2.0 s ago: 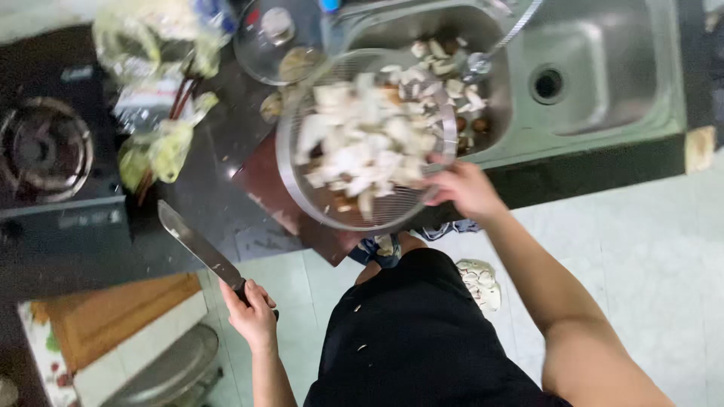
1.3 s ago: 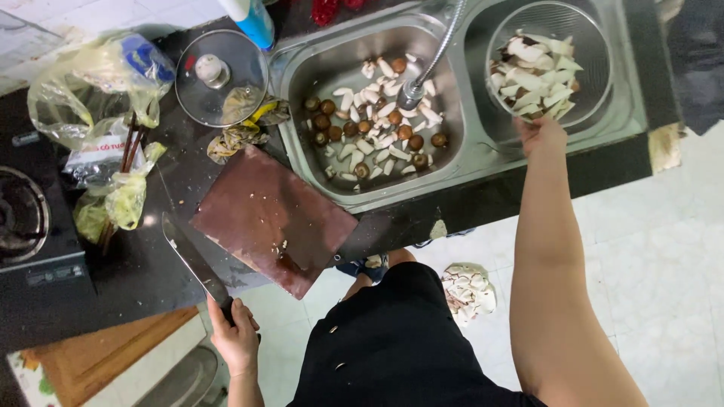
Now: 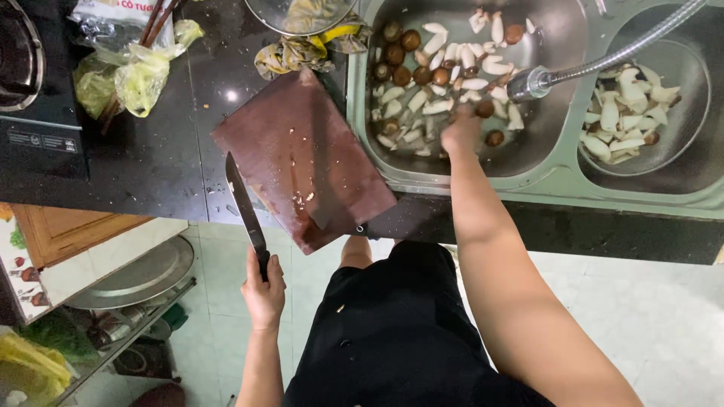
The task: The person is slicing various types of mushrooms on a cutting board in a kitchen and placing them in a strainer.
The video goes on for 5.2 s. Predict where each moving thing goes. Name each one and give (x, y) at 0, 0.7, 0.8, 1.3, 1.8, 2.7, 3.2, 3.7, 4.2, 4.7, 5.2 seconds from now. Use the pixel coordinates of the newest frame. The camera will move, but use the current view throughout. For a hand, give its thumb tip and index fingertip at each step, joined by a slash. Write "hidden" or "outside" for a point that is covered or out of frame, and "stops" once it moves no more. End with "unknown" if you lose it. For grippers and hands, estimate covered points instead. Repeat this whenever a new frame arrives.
kitchen knife with black handle: (249, 217) (265, 220) (261, 221) (285, 205) (302, 187) (307, 189) (311, 180) (315, 163) (275, 187) (312, 198) (455, 191)
brown-capped mushroom: hidden hidden hidden (430, 101) (320, 148) (313, 146) (311, 147) (308, 143) (288, 144) (330, 140) (496, 156)
left hand: (275, 260)/(255, 243) (282, 262)/(263, 244) (279, 263)/(261, 246) (295, 250)/(280, 229) (307, 231)/(294, 209) (305, 233)/(294, 211) (309, 225)/(295, 204) (312, 202)/(301, 187) (287, 230)/(278, 214) (311, 237)/(306, 219) (415, 232)/(420, 206)
right hand: (452, 129)/(460, 112) (472, 106)/(465, 105) (477, 121)/(477, 113) (422, 107)/(428, 94) (327, 146)/(327, 138) (326, 152)/(323, 145) (323, 153)/(320, 151) (320, 150)/(322, 148) (318, 152)/(311, 128) (324, 148)/(330, 131) (516, 152)/(503, 144)

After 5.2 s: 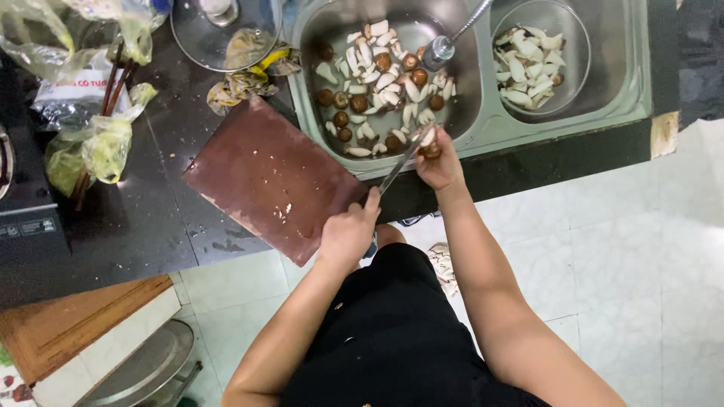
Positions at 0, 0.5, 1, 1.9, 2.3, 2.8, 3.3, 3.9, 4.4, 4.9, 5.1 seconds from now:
kitchen knife with black handle: (398, 167) (361, 184) (279, 208) (284, 215) (286, 214) (294, 197) (294, 195) (260, 224) (286, 216) (272, 194) (277, 192)
brown-capped mushroom: (431, 151) (525, 99) (362, 137) (289, 181) (288, 181) (288, 180) (290, 177) (271, 186) (340, 158) hidden hidden
left hand: (378, 213)/(374, 188) (372, 201)/(364, 176) (290, 251)/(280, 236) (292, 254)/(280, 240) (292, 253)/(280, 241) (296, 240)/(285, 229) (298, 240)/(288, 229) (276, 261)/(269, 254) (296, 254)/(293, 249) (286, 232)/(283, 230) (293, 231)/(287, 223)
right hand: (441, 130)/(429, 127) (543, 79)/(528, 75) (369, 134)/(367, 122) (297, 182)/(296, 174) (298, 182)/(297, 178) (299, 181)/(299, 179) (297, 174)/(300, 172) (277, 200)/(269, 168) (335, 152)/(338, 144) (504, 70)/(508, 64) (437, 86)/(434, 79)

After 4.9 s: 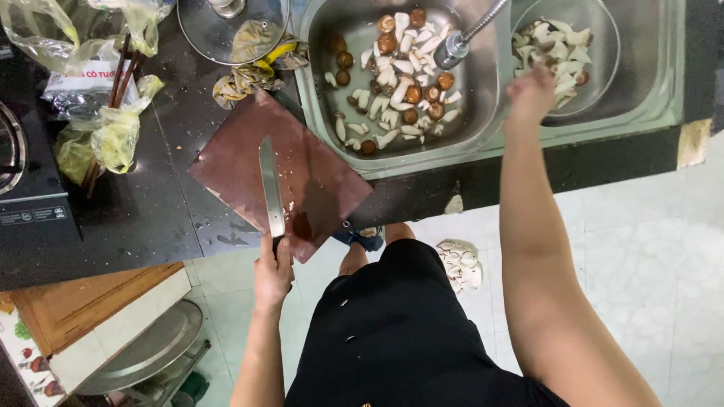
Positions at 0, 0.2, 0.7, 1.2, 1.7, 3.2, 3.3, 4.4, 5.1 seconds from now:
kitchen knife with black handle: (273, 201) (278, 199) (274, 201) (276, 203) (279, 202) (300, 184) (302, 179) (289, 209) (295, 189)
brown-capped mushroom: hidden hidden hidden (399, 108) (334, 132) (297, 168) (296, 168) (292, 171) (528, 106)
left hand: (285, 241)/(283, 238) (292, 240)/(286, 231) (292, 241)/(284, 233) (294, 244)/(284, 235) (294, 245)/(283, 232) (304, 226)/(294, 217) (305, 221)/(295, 215) (299, 246)/(290, 239) (303, 239)/(297, 233)
right hand: (526, 74)/(531, 67) (451, 86)/(449, 79) (422, 104)/(420, 100) (395, 98)/(399, 102) (331, 140)/(332, 122) (305, 171)/(306, 165) (305, 170)/(305, 165) (288, 183)/(288, 155) (533, 83)/(532, 89)

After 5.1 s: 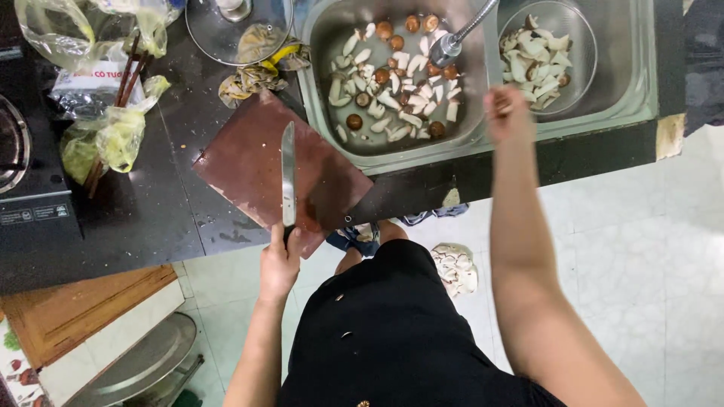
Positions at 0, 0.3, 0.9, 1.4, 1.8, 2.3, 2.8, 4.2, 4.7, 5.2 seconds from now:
kitchen knife with black handle: (288, 184) (280, 188) (284, 196) (299, 189) (300, 183) (305, 179) (277, 198) (291, 181) (294, 183) (298, 180)
brown-capped mushroom: hidden (522, 87) (306, 161) (304, 159) (303, 160) (305, 160) (304, 166) hidden hidden hidden
left hand: (297, 232)/(291, 227) (292, 232)/(286, 227) (296, 237)/(282, 223) (305, 229)/(295, 221) (306, 221)/(296, 217) (309, 223)/(301, 221) (292, 238)/(282, 232) (308, 217)/(303, 214) stops
right hand: (504, 85)/(503, 91) (548, 68)/(531, 68) (307, 165)/(304, 148) (310, 158)/(312, 149) (310, 160)/(312, 153) (313, 157)/(314, 146) (303, 174)/(304, 149) (420, 113)/(428, 94) (424, 100)/(431, 94) (389, 81)/(393, 88)

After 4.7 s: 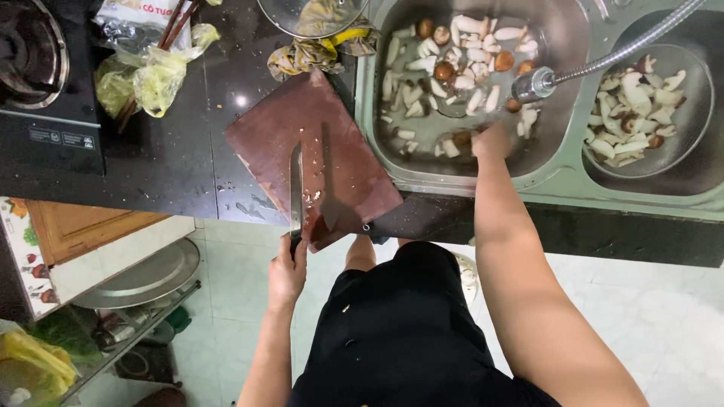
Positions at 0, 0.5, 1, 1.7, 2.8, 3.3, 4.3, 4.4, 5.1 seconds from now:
kitchen knife with black handle: (295, 199) (300, 198) (304, 190) (318, 188) (318, 188) (295, 203) (301, 190) stops
brown-capped mushroom: hidden (438, 122) (328, 171) (323, 166) (323, 160) (310, 163) hidden hidden hidden
left hand: (304, 243)/(296, 233) (303, 243)/(295, 232) (309, 242)/(294, 214) (317, 240)/(309, 211) (312, 239)/(304, 211) (299, 251)/(283, 223) (307, 244)/(287, 208) (313, 245)/(291, 210) (316, 247)/(291, 216)
right hand: (462, 130)/(472, 125) (427, 114)/(429, 120) (327, 177)/(331, 148) (334, 174)/(335, 168) (342, 164)/(340, 157) (307, 174)/(312, 147) (613, 123)/(631, 111) (544, 106)/(550, 96) (463, 133)/(473, 119)

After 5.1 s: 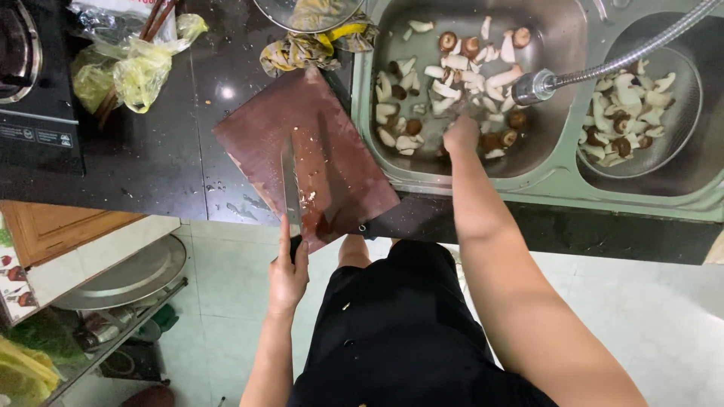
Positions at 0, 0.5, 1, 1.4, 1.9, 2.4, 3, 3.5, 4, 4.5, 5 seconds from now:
kitchen knife with black handle: (291, 196) (300, 196) (291, 198) (297, 197) (303, 185) (305, 171) (313, 170) (314, 151) (296, 173) (302, 176) (330, 190)
brown-capped mushroom: hidden hidden (409, 109) (420, 119) (329, 156) (320, 147) (320, 139) (317, 143) (336, 137) (313, 143) (358, 147)
left hand: (305, 247)/(280, 217) (306, 246)/(286, 214) (303, 251)/(280, 220) (304, 249)/(283, 215) (308, 237)/(291, 205) (309, 221)/(294, 190) (311, 223)/(300, 192) (313, 201)/(305, 172) (298, 228)/(285, 199) (307, 225)/(291, 195) (322, 241)/(314, 212)
right hand: (450, 133)/(460, 119) (418, 128)/(405, 112) (395, 115)/(400, 108) (416, 111)/(420, 111) (324, 163)/(326, 142) (327, 151)/(330, 138) (329, 143)/(333, 133) (322, 147)/(328, 138) (342, 135)/(342, 125) (318, 144)/(317, 120) (354, 142)/(360, 127)

